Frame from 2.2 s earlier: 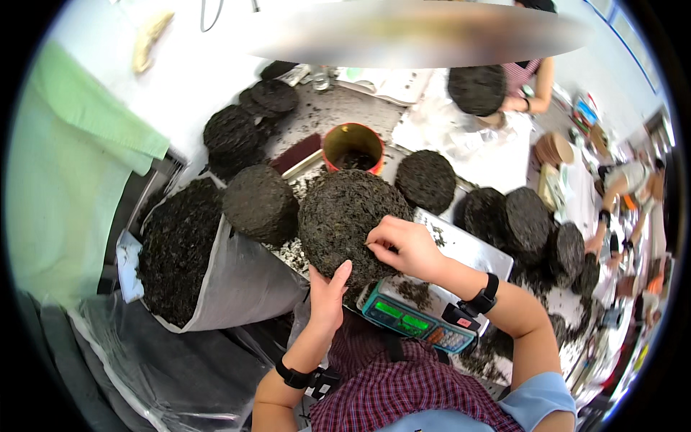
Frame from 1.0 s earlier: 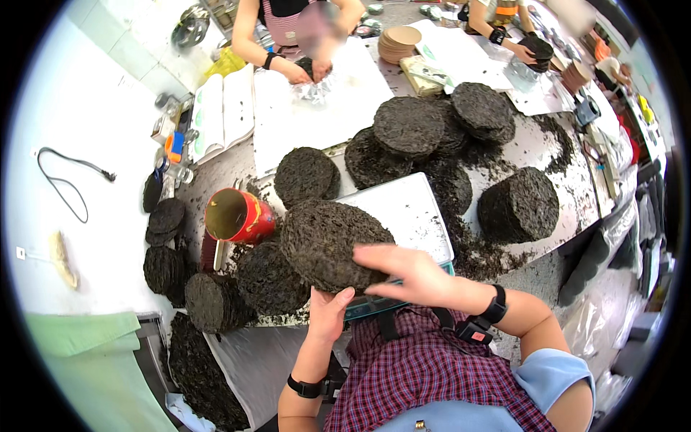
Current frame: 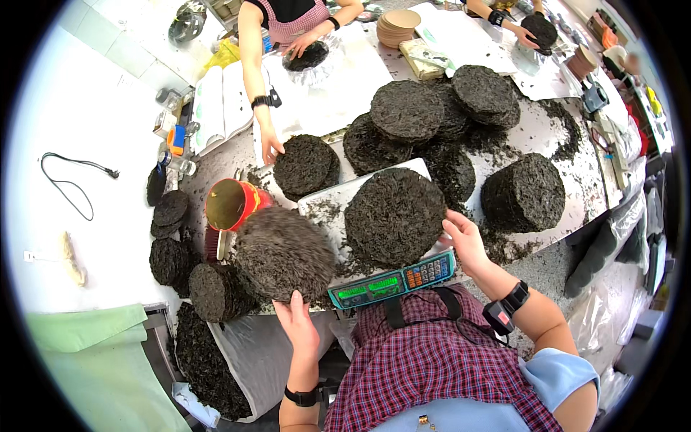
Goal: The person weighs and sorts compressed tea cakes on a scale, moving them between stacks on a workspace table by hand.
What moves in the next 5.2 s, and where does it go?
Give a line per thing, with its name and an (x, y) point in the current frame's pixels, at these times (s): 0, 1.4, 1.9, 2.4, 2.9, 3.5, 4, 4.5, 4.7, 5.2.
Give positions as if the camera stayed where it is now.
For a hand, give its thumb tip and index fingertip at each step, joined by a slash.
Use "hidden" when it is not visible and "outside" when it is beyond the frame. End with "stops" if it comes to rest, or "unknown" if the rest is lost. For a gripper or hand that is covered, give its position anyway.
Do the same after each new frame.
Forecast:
round dark tea cake: (284, 257) (395, 221) (395, 221) hidden hidden hidden hidden hidden hidden hidden
round dark tea cake: (394, 218) (531, 177) (531, 189) stops
round dark tea cake: (268, 268) (268, 268) (348, 231) (391, 224) (391, 224) (391, 224) (391, 224) (391, 224) (406, 188) hidden
round dark tea cake: hidden hidden (275, 263) (275, 263) (275, 263) (275, 263) (275, 254) (382, 237) (385, 236) (306, 155)
left hand: (299, 293)/(288, 279) (269, 281)/(252, 294) (334, 284)/(334, 261) (394, 284)/(394, 259) (211, 200)/(192, 199) (268, 285)/(247, 296) (280, 285)/(267, 285) (342, 289)/(302, 268) (346, 251)/(324, 236) (296, 265)/(292, 252)
right hand: (445, 221)/(444, 212) (555, 193)/(563, 187) (424, 265)/(420, 272) (436, 269)/(429, 273) (425, 197)/(408, 178) (499, 222)/(499, 205) (499, 205)/(496, 197) (460, 227)/(463, 206) (433, 219)/(448, 202) (330, 148)/(349, 137)

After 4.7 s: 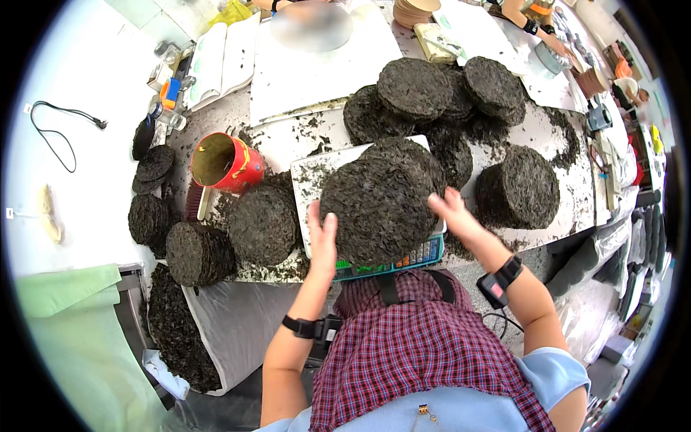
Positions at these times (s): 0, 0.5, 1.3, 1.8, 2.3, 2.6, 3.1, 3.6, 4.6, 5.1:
round dark tea cake: (529, 187) (529, 187) (547, 184) (360, 194) (354, 198) (367, 193) (293, 192) (264, 222) (274, 172) (280, 194)
round dark tea cake: (378, 211) (306, 116) (304, 129) stops
stack of dark tea cakes: hidden hidden hidden (405, 169) (408, 162) (394, 159) (419, 165) (383, 198) stops
left hand: (337, 221)/(314, 203) (283, 230)/(278, 216) (371, 227)/(370, 206) (376, 224)/(330, 193) (347, 218)/(321, 185) (365, 200)/(343, 165) (264, 224)/(241, 204) (266, 236)/(234, 243) (283, 198)/(266, 191) (305, 237)/(275, 209)
right hand: (430, 199)/(445, 186) (336, 110)/(355, 103) (531, 215)/(550, 187) (441, 196)/(444, 163) (432, 181)/(427, 148) (421, 196)/(416, 163) (453, 183)/(471, 140) (477, 193)/(479, 179) (465, 186)/(459, 176) (318, 240)/(297, 214)

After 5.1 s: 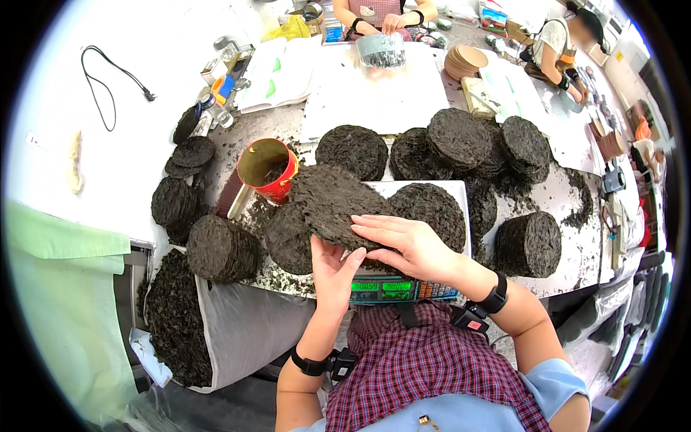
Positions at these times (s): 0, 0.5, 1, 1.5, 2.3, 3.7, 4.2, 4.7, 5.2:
round dark tea cake: (340, 207) (417, 231) (363, 187) (307, 229) (299, 217) (451, 179) (442, 171) (449, 200) (426, 208)
stack of dark tea cakes: (426, 216) (426, 216) (426, 216) (426, 216) (426, 216) (491, 208) (506, 147) (512, 143) (512, 143)
left hand: (358, 251)/(332, 220) (387, 279)/(394, 248) (332, 222)/(327, 206) (280, 262)/(285, 249) (277, 249)/(283, 238) (427, 201)/(432, 193) (420, 191)/(415, 188) (423, 213)/(412, 212) (405, 235)/(389, 234)
right hand: (373, 254)/(360, 227) (551, 200)/(545, 192) (488, 183)/(484, 179) (483, 222)/(494, 206) (456, 295)/(457, 296) (506, 219)/(499, 217) (516, 160)/(512, 173) (554, 178)/(553, 177) (522, 146)/(521, 146)

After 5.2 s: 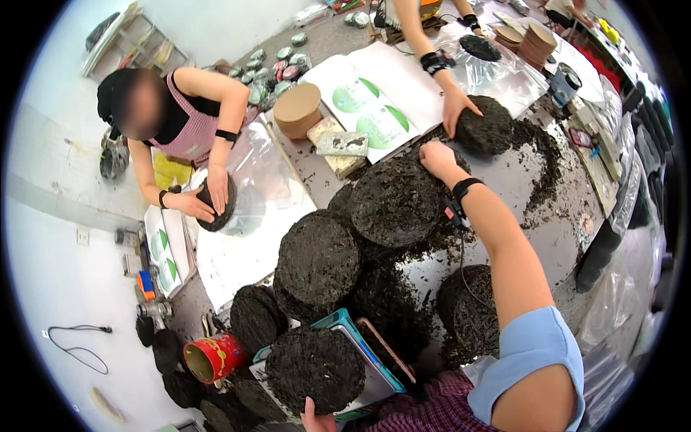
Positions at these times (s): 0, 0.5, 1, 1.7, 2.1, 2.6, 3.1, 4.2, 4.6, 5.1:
round dark tea cake: (315, 370) (333, 379) (334, 381) hidden hidden hidden hidden hidden hidden hidden
round dark tea cake: (471, 306) (471, 306) (507, 306) (288, 407) (282, 406) hidden hidden hidden hidden hidden
round dark tea cake: hidden hidden hidden (335, 340) (299, 363) (274, 410) (266, 412) (265, 417) (273, 405) (337, 370)
round dark tea cake: hidden hidden hidden hidden (334, 357) (334, 357) (334, 357) (314, 370) (334, 375) (485, 302)
left hand: (310, 399)/(307, 390) (314, 398)/(308, 387) (314, 421)/(303, 407) outside/(273, 411) (294, 431)/(269, 410) outside outside outside outside (263, 401)/(250, 410)
right hand: (424, 160)/(423, 159) (521, 334)/(518, 317) (518, 334)/(529, 312) (348, 405)/(328, 397) (320, 431)/(300, 426) outside (207, 399)/(205, 394) (332, 398)/(323, 379) (431, 418)/(435, 398) (515, 312)/(525, 286)

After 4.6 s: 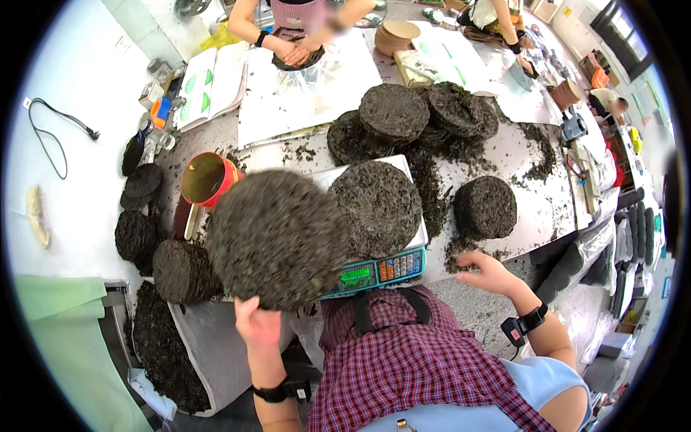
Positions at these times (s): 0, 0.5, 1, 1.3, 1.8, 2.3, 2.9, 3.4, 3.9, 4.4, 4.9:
round dark tea cake: (278, 240) (374, 208) (374, 208) hidden hidden hidden hidden hidden hidden hidden hidden
round dark tea cake: (374, 208) (499, 199) (490, 208) (490, 208) (539, 178) (392, 178) hidden hidden hidden hidden hidden
round dark tea cake: hidden (250, 244) (265, 226) (367, 215) (368, 214) (360, 205) (375, 206) (469, 167) (517, 132) stops
round dark tea cake: hidden hidden hidden hidden (494, 211) (494, 211) (494, 211) (494, 211) (494, 211) (455, 189) (364, 191)
stack of dark tea cakes: hidden hidden hidden hidden hidden hidden hidden hidden hidden (511, 196) (493, 201)
left hand: (257, 302)/(245, 263) (241, 258)/(215, 271) (269, 260)/(252, 252) (357, 269)/(358, 246) (304, 266)/(297, 247) (375, 224)/(383, 206) (331, 223)/(326, 201) (363, 231)/(351, 209) (356, 232)/(347, 210) (391, 227)/(388, 207) (336, 241)/(311, 221)
right hand: (462, 273)/(460, 259) (522, 207)/(526, 200) (523, 217)/(533, 210) (481, 234)/(499, 207) (537, 192)/(541, 181) (399, 200)/(396, 188) (466, 203)/(475, 195) (492, 192)/(490, 186) (522, 180)/(528, 183) (465, 230)/(472, 223) (489, 232)/(501, 208)

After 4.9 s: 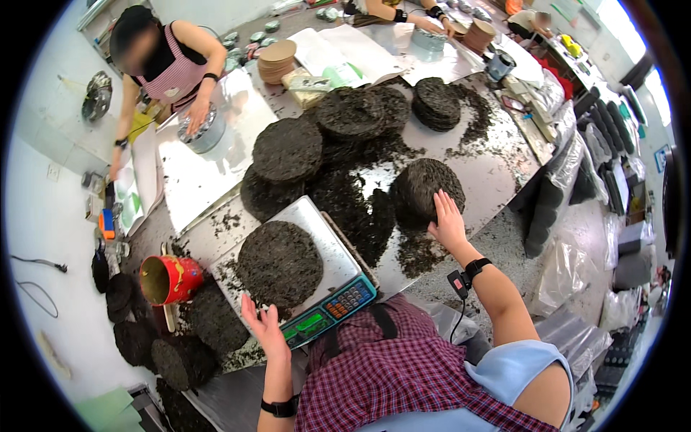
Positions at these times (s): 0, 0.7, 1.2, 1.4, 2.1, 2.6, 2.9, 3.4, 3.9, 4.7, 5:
stack of dark tea cakes: (428, 192) (213, 306) (229, 301) (224, 302) (231, 284) (229, 293) (277, 263) stops
round dark tea cake: hidden hidden hidden hidden hidden (270, 265) (381, 180) (444, 194) (435, 199) stops
round dark tea cake: (220, 315) (220, 315) (220, 315) (220, 315) (220, 315) (220, 315) (220, 315) (218, 313) (254, 285) (207, 269) (218, 255)
left hand: (272, 305)/(246, 294) (262, 337)/(231, 312) (253, 330)/(231, 314) (256, 325)/(230, 312) (233, 328)/(220, 314) (214, 337)/(203, 322) (214, 329)/(195, 344) (213, 338)/(202, 342) (223, 314)/(217, 307) (223, 286)/(228, 272) (230, 278)/(237, 258)
right hand: (436, 223)/(438, 195) (281, 291)/(255, 270) (283, 307)/(252, 299) (272, 311)/(239, 305) (269, 297)/(245, 277) (295, 270)/(298, 238) (411, 187)/(411, 184) (456, 195)/(462, 193) (355, 222)/(351, 216) (267, 244)/(272, 231) (289, 218)/(296, 212)

